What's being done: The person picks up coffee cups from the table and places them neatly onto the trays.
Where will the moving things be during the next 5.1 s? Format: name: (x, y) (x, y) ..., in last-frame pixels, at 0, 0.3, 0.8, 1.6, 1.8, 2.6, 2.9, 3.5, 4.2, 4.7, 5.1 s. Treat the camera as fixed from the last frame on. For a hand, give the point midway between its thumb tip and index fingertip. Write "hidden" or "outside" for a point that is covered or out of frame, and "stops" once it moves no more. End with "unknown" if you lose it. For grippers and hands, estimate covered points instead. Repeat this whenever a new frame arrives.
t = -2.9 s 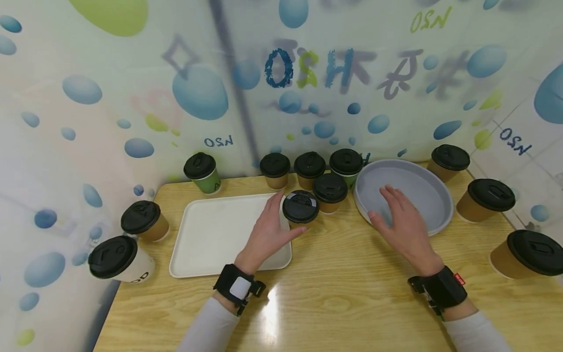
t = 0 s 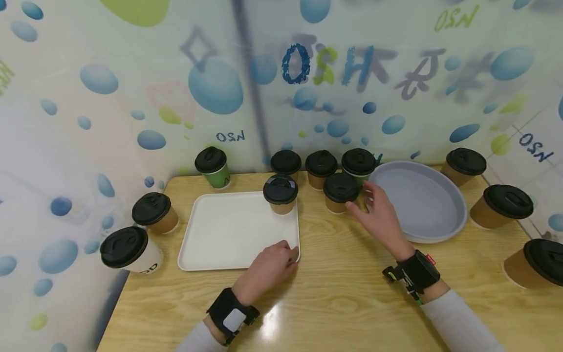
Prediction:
brown paper cup with taped black lid: (281, 195) (287, 196) (301, 200) stops
white rectangular tray: (240, 231) (245, 232) (259, 235) stops
brown paper cup with black lid: (341, 193) (341, 193) (341, 192) (340, 194) (342, 195) (344, 201) (339, 207) (323, 222) (307, 237) stops
left hand: (291, 262) (295, 265) (307, 273) (309, 271) (310, 268) (308, 273) (304, 277) (290, 275) stops
right hand: (351, 192) (348, 192) (344, 193) (339, 190) (340, 192) (344, 200) (339, 205) (322, 221) (306, 236) stops

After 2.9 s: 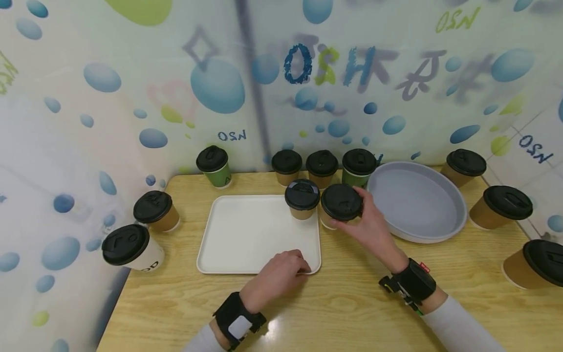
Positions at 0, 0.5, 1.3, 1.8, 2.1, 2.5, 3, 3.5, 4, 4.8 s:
brown paper cup with black lid: (340, 206) (323, 222) (308, 236) stops
left hand: (304, 276) (291, 274) (291, 276) (292, 276) (294, 275) (294, 275) (294, 275) (293, 276) (252, 244) (135, 221)
right hand: (339, 205) (322, 221) (307, 235) (304, 240) (307, 238) (314, 239) (331, 220) (327, 228) (320, 231) (319, 234)

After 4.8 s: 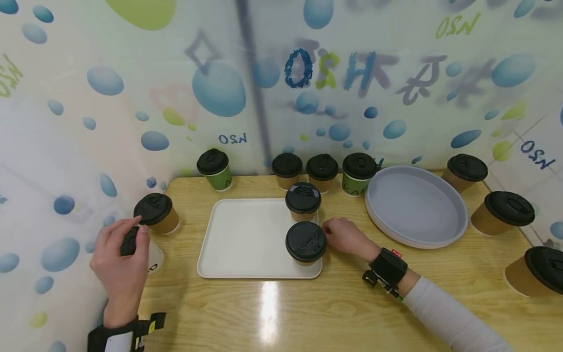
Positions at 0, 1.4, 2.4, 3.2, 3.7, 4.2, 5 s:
white paper cup with black lid: (135, 249) (133, 251) (136, 229) (227, 202) (251, 202) (262, 200) (268, 200)
left hand: (134, 223) (118, 243) (126, 224) (223, 200) (244, 197) (256, 196) (263, 195)

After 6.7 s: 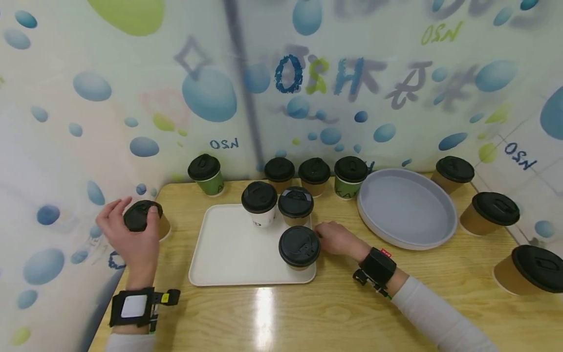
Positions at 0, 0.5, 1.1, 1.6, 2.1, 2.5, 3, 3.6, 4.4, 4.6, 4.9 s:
brown paper cup with black lid: (147, 221) (147, 221) (148, 220) (149, 219) (151, 215) (165, 207) (198, 207) (218, 208) (223, 208) stops
left hand: (137, 202) (134, 207) (140, 211) (141, 214) (144, 210) (161, 204) (194, 205) (213, 206) stops

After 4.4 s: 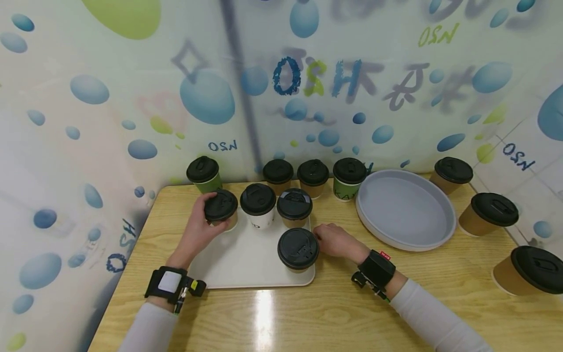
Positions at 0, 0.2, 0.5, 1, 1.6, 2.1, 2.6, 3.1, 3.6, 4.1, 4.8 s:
green paper cup with black lid: (205, 177) (205, 177) (205, 177) (205, 177) (205, 177) (205, 177) (208, 176) (195, 172) (179, 165) (177, 161) (200, 179)
left hand: (217, 208) (216, 210) (214, 210) (183, 192) (179, 172) (192, 168) (199, 167) (186, 164) (167, 156) (164, 150) (189, 174)

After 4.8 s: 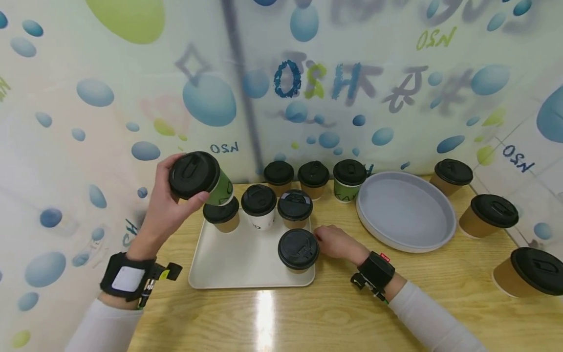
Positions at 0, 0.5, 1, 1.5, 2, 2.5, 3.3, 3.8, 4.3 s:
green paper cup with black lid: (201, 179) (225, 204) (240, 228) (253, 243) stops
left hand: (191, 174) (215, 202) (233, 226) (248, 241) (249, 241) (250, 241) (241, 237) (218, 234) (208, 234)

